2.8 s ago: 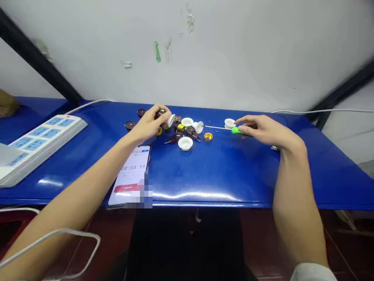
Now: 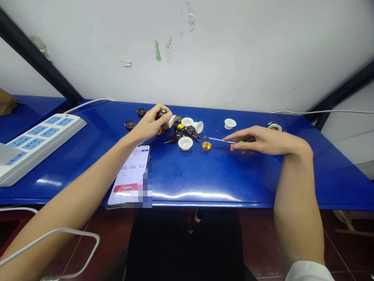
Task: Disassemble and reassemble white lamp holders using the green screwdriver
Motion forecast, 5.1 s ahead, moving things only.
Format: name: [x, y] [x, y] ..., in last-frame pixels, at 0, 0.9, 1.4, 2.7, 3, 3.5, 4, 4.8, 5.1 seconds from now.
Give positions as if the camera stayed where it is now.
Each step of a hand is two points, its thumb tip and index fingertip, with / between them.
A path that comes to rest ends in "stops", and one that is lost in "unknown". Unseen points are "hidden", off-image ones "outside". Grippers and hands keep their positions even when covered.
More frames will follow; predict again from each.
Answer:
green-handled screwdriver: [235, 143] [228, 136] [222, 136] [226, 134] [226, 135] [229, 135] [229, 140] [231, 135] [230, 136]
right hand: [232, 147]/[220, 143] [224, 139]/[217, 136] [220, 137]/[213, 138] [222, 135]/[217, 133] [223, 139]/[217, 137] [228, 135]/[223, 137] [225, 136]/[220, 140] [229, 138]/[221, 134] [227, 132]/[220, 134]

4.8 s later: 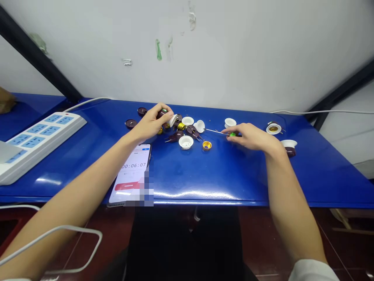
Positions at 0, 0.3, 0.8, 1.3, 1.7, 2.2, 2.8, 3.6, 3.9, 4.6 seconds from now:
green-handled screwdriver: [231, 134] [230, 135] [232, 131] [231, 135] [231, 133] [227, 125] [208, 125] [222, 123] [241, 130] [254, 156]
white lamp holder shell: [173, 120] [173, 120] [172, 120] [173, 120] [172, 120] [169, 117] [181, 133] [227, 170] [227, 170] [235, 166]
brown plug base: [163, 113] [163, 113] [163, 113] [163, 113] [162, 113] [160, 121] [172, 129] [170, 121] [164, 120] [123, 114]
gold threaded socket insert: hidden hidden hidden hidden hidden [171, 117] [183, 138] [190, 168] stops
left hand: [173, 114]/[172, 115] [173, 113]/[171, 114] [173, 114]/[172, 115] [173, 114]/[171, 114] [173, 113]/[171, 114] [172, 108]/[170, 115] [182, 114]/[184, 123] [173, 107]/[181, 114] [171, 105]/[177, 111] [127, 101]/[134, 101]
right hand: [229, 137]/[221, 133] [228, 131]/[220, 133] [227, 135]/[222, 132] [226, 136]/[228, 140] [228, 138]/[227, 139] [221, 127]/[220, 129] [192, 132]/[204, 129] [204, 134]/[214, 132] [222, 147]/[231, 140] [233, 162]/[236, 159]

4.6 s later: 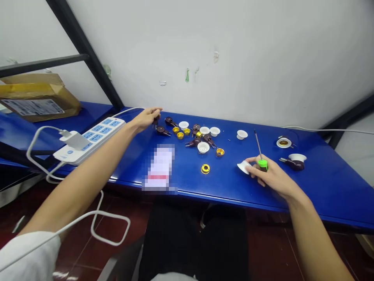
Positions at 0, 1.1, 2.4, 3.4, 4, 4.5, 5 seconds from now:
green-handled screwdriver: [262, 162] [232, 129] [238, 125] [252, 119] [252, 118] [334, 132] [309, 148]
white lamp holder shell: [244, 167] [224, 139] [232, 130] [201, 112] [193, 119] stops
gold threaded socket insert: [205, 169] [203, 167] [185, 117] hidden hidden hidden hidden
white lamp holder with brown plug: [297, 162] [297, 162] [297, 162] [297, 162] [297, 162] [297, 162] [292, 152]
left hand: [159, 110]/[163, 110] [205, 169]/[207, 170] [187, 119]/[187, 114] [204, 119]/[202, 113] [196, 116]/[194, 111] [211, 102]/[212, 99] [198, 106]/[198, 102]
right hand: [243, 165]/[246, 164] [220, 136]/[228, 134] [229, 133]/[236, 130] [237, 119]/[244, 122] [237, 118]/[245, 122] [308, 135]/[320, 136] [284, 151]/[296, 155]

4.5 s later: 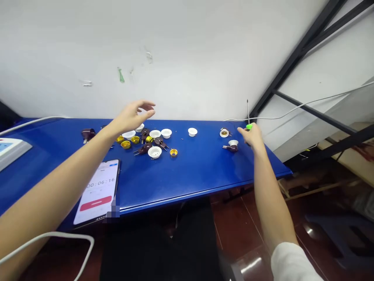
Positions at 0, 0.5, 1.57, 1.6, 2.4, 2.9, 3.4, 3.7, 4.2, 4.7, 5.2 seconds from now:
green-handled screwdriver: [249, 126] [239, 139] [158, 123] [159, 123] [173, 128] [170, 133] [162, 141] stops
white lamp holder with brown plug: [233, 146] [230, 145] [132, 129] [133, 129] [127, 131] [130, 130] [136, 134] [136, 134] [137, 135] [139, 136] [140, 135]
left hand: [155, 111]/[156, 107] [140, 117]/[141, 112] [138, 127]/[149, 130] [138, 127]/[149, 130] [126, 120]/[137, 125] [128, 124]/[132, 126] [134, 129]/[141, 128] [134, 128]/[142, 129] [135, 129]/[142, 129] [138, 129]/[144, 131] [140, 127]/[139, 133]
right hand: [237, 129]/[243, 129] [226, 144]/[233, 146] [134, 133]/[158, 127] [134, 134]/[158, 127] [174, 135]/[173, 133] [172, 136]/[173, 134] [167, 144]/[164, 142] [167, 144]/[164, 141] [168, 144]/[164, 141] [168, 145]/[166, 143] [171, 147]/[168, 145]

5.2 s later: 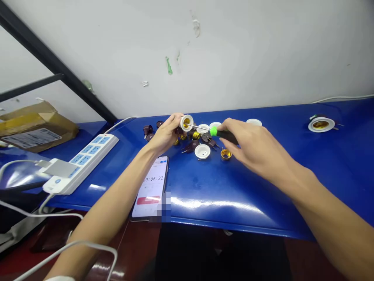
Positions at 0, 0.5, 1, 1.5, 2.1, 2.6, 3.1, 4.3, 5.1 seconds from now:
green-handled screwdriver: [214, 131] [213, 136] [216, 139] [217, 134] [216, 131] [218, 129] stops
right hand: [224, 140]/[220, 137] [214, 143]/[219, 140] [210, 133]/[215, 152] [216, 137]/[219, 140] [222, 135]/[227, 144] [227, 132]/[226, 139] [225, 135]/[226, 139] [225, 139]/[222, 135] [224, 137]/[220, 132]

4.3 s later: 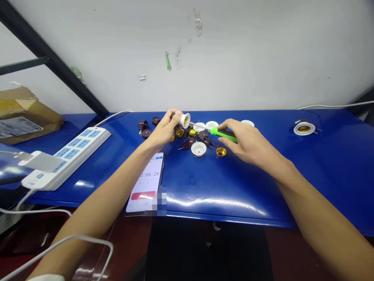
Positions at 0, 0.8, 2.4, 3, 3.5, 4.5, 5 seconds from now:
green-handled screwdriver: [214, 131] [214, 128] [208, 134] [207, 135] [210, 137] [211, 129] [213, 132]
right hand: [220, 138]/[218, 134] [220, 136]/[215, 131] [221, 143]/[214, 139] [214, 143]/[212, 146] [214, 139]/[219, 150] [218, 132]/[213, 135] [217, 140]/[214, 131]

